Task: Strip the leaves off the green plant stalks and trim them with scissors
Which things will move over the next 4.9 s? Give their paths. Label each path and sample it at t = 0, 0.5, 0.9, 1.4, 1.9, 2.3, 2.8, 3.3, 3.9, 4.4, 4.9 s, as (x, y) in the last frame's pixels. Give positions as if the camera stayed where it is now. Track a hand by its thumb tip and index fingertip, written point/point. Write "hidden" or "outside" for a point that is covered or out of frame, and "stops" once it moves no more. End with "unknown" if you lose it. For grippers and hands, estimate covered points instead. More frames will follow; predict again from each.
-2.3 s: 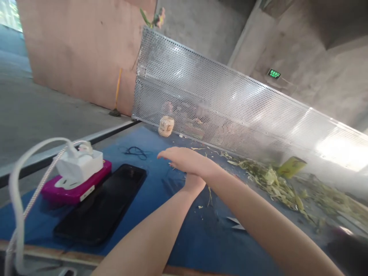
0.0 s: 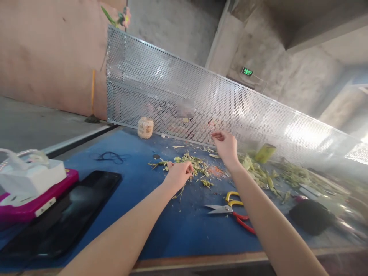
thin green plant stalk: (183, 186) (197, 174) (195, 174) (197, 175) (196, 175) (197, 178) (194, 192) (191, 170) (202, 180) (207, 180) (206, 188)
left hand: (191, 174)/(192, 173) (202, 164)/(191, 145) (198, 157)/(180, 149) (201, 161)/(184, 146) (200, 161)/(185, 146) (201, 167)/(190, 151) (200, 170)/(193, 160) (199, 168)/(192, 158) (204, 165)/(184, 146) (206, 167)/(188, 143) (210, 178)/(225, 161)
right hand: (214, 138)/(212, 136) (205, 158)/(203, 153) (201, 163)/(199, 158) (205, 161)/(204, 155) (213, 160)/(211, 153) (208, 163)/(203, 159) (192, 181)/(189, 182) (193, 173)/(192, 179) (207, 159)/(201, 160) (207, 158)/(203, 162) (203, 168)/(206, 173)

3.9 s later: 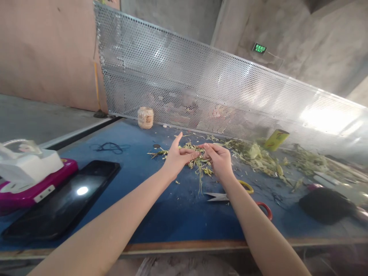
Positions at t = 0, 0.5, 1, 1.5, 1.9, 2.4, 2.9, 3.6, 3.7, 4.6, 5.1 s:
thin green plant stalk: (200, 169) (206, 168) (203, 176) (202, 175) (201, 173) (200, 172) (201, 169) (199, 168) (199, 168) (190, 155) (194, 153)
left hand: (201, 153)/(181, 134) (203, 155)/(185, 130) (207, 166)/(222, 147) (211, 187)/(242, 212) (210, 179)/(245, 191) (203, 163)/(212, 138) (202, 154)/(193, 129) (200, 153)/(190, 134) (199, 153)/(191, 134) (195, 143)/(189, 129) (199, 144)/(191, 130)
right hand: (205, 146)/(199, 147) (205, 145)/(202, 150) (201, 155)/(205, 161) (203, 165)/(199, 170) (202, 167)/(199, 171) (203, 155)/(212, 166) (203, 154)/(208, 161) (204, 154)/(201, 157) (201, 155)/(199, 157) (187, 163)/(183, 166) (186, 158)/(185, 159)

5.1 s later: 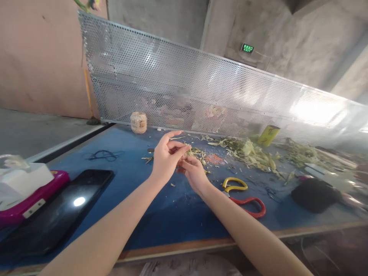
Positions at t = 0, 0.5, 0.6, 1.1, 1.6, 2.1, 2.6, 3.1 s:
thin green plant stalk: (186, 156) (192, 156) (192, 157) (195, 173) (192, 166) (189, 165) (187, 171) (186, 171)
left hand: (190, 146)/(182, 133) (188, 147)/(187, 139) (187, 146)/(186, 138) (195, 154)/(189, 141) (193, 153)/(182, 136) (190, 152)/(181, 136) (187, 158)/(184, 149) (184, 166)/(183, 151)
right hand: (179, 160)/(178, 162) (198, 150)/(193, 147) (197, 152)/(192, 149) (193, 160)/(189, 165) (199, 151)/(197, 153) (197, 155)/(198, 157) (188, 158)/(188, 160) (186, 163)/(186, 165)

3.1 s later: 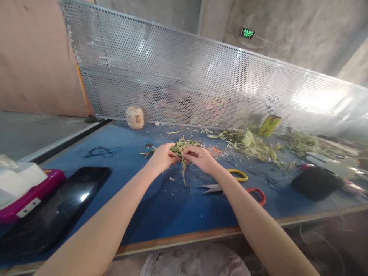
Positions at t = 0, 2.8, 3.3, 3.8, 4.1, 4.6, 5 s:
thin green plant stalk: (183, 165) (178, 168) (176, 168) (174, 168) (173, 160) (179, 156) (176, 160)
right hand: (184, 157)/(183, 159) (182, 158)/(183, 161) (184, 158)/(181, 160) (182, 158)/(179, 161) (183, 154)/(182, 154) (185, 151)/(184, 152) (186, 152)/(185, 152)

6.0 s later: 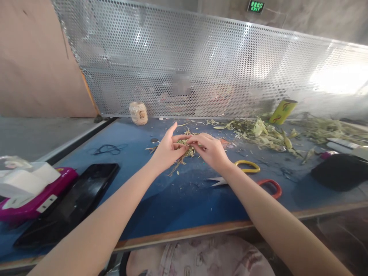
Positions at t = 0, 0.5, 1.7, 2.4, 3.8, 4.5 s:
thin green plant stalk: (180, 159) (178, 157) (180, 156) (180, 154) (184, 161) (193, 162)
left hand: (191, 146)/(177, 121) (188, 147)/(178, 125) (190, 146)/(182, 127) (185, 143)/(179, 131) (178, 145)/(179, 134) (181, 144)/(181, 138)
right hand: (194, 144)/(188, 145) (194, 144)/(185, 143) (194, 142)/(184, 140) (192, 144)/(183, 141) (192, 145)/(187, 135) (192, 151)/(186, 145)

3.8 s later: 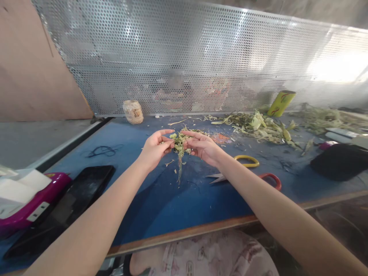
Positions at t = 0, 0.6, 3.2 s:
thin green plant stalk: (181, 159) (190, 160) (181, 174)
left hand: (173, 143)/(174, 132) (176, 142)/(176, 136) (199, 133)/(200, 117)
right hand: (188, 142)/(182, 132) (188, 148)/(182, 142) (185, 147)/(184, 153)

